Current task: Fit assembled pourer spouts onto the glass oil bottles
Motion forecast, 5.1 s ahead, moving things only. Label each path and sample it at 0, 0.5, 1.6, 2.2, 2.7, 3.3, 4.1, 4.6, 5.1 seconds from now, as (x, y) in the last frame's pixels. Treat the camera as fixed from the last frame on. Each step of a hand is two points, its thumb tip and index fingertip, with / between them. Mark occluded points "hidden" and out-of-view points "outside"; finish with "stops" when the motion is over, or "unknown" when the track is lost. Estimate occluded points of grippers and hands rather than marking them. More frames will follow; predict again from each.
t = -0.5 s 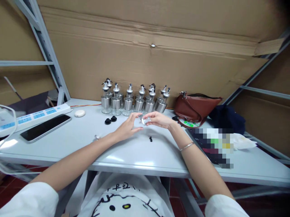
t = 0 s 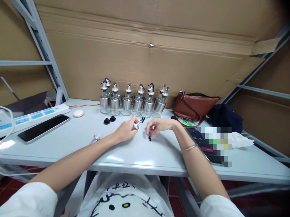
silver pourer spout: (136, 125) (136, 124) (134, 122) (134, 122) (136, 116) (139, 114) (141, 112) (142, 113) (141, 115)
small black spout cap: (150, 140) (142, 122) (138, 121) (138, 120) hidden hidden hidden hidden hidden
black rubber stopper: (113, 119) (113, 119) (113, 119) (113, 119) (113, 119) (115, 117) (117, 116) (136, 113) (137, 115)
left hand: (134, 129)/(138, 126) (140, 126)/(137, 124) (136, 124)/(136, 124) (137, 122)/(133, 118) (135, 120)/(136, 115) (134, 119)/(134, 113) (117, 115)/(118, 116) (134, 115)/(131, 113) (136, 120)/(133, 115)
right hand: (153, 141)/(148, 136) (144, 124)/(141, 124) (138, 119)/(139, 120) (139, 117)/(138, 122) (140, 114)/(137, 113) (142, 112)/(140, 109) (142, 113)/(142, 109) (142, 116)/(144, 112) (142, 118)/(142, 114)

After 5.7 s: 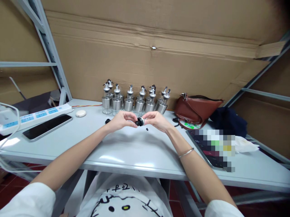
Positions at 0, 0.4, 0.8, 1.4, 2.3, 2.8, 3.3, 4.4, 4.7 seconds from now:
silver pourer spout: (142, 121) (141, 119) (136, 119) (136, 121) (136, 123) (137, 114) (135, 116) (131, 117) (132, 118)
black rubber stopper: (139, 122) (139, 119) (135, 116) (136, 118) (135, 121) (136, 117) (132, 120) hidden hidden
black spout lever: (144, 122) (144, 122) (144, 122) (144, 122) (144, 122) (144, 122) (144, 122) (139, 116) (139, 118)
left hand: (137, 128)/(136, 121) (140, 123)/(136, 117) (138, 119)/(135, 114) (138, 121)/(133, 116) (135, 124)/(128, 117) (139, 122)/(138, 115) (132, 122)/(138, 120) (131, 121)/(132, 113) (139, 123)/(135, 116)
right hand: (143, 124)/(142, 118) (141, 121)/(140, 118) (137, 119)/(136, 115) (136, 122)/(135, 117) (138, 124)/(134, 120) (139, 117)/(140, 116) (148, 120)/(143, 120) (141, 117)/(141, 115) (143, 118)/(142, 117)

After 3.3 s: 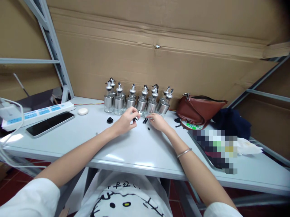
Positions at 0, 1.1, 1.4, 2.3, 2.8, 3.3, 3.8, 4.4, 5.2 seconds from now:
black spout lever: (146, 121) (141, 115) (141, 117) (140, 120) (139, 118) stops
left hand: (134, 121)/(140, 120) (132, 120)/(135, 112) (141, 122)/(137, 115) (140, 123)/(138, 120) (139, 121)/(137, 119) (142, 125)/(138, 119) (141, 123)/(136, 119) (136, 119)/(137, 115) (141, 124)/(137, 117)
right hand: (150, 120)/(145, 119) (144, 116)/(144, 115) (145, 118)/(145, 116) (142, 119)/(141, 118) (139, 121)/(140, 118) (140, 119)/(141, 118) (140, 121)/(139, 117) (138, 120)/(140, 116) (138, 119)/(140, 117)

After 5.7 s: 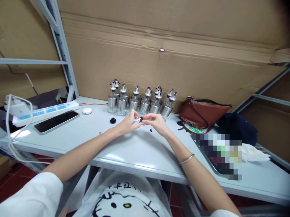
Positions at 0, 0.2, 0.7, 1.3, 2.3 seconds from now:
silver pourer spout: (137, 120) (137, 120) (138, 121) (139, 119) (147, 115)
black spout lever: (141, 119) (141, 119) (142, 120) (142, 118) (151, 111)
left hand: (142, 123)/(137, 118) (141, 124)/(136, 118) (140, 124)/(137, 119) (140, 123)/(140, 117) (142, 124)/(143, 118)
right hand: (141, 122)/(142, 118) (141, 123)/(142, 119) (141, 123)/(142, 119) (142, 122)/(142, 118) (150, 109)/(154, 114)

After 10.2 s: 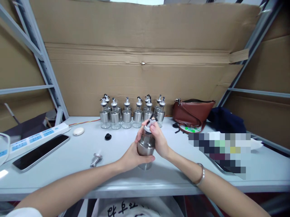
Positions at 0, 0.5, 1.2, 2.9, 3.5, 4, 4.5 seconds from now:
silver pourer spout: (149, 127) (146, 128) (139, 117) hidden (137, 98) stops
black rubber stopper: (148, 131) (146, 132) (139, 122) hidden hidden hidden hidden
black spout lever: (151, 119) (148, 121) (141, 112) hidden hidden hidden hidden
glass oil bottle with steel sleeve: (145, 149) (145, 149) (136, 135) hidden (135, 109) stops
silver pourer spout: (97, 159) (97, 159) (97, 159) (97, 159) (95, 161) (130, 135) (131, 143)
left hand: (156, 158)/(152, 137) (155, 160)/(151, 142) (141, 146)/(132, 128) (143, 153)/(144, 144) (144, 154)/(144, 157) (139, 147)/(138, 144) (134, 135)/(134, 141)
right hand: (150, 126)/(143, 126) (146, 130)/(151, 121) (137, 133)/(139, 116) unknown

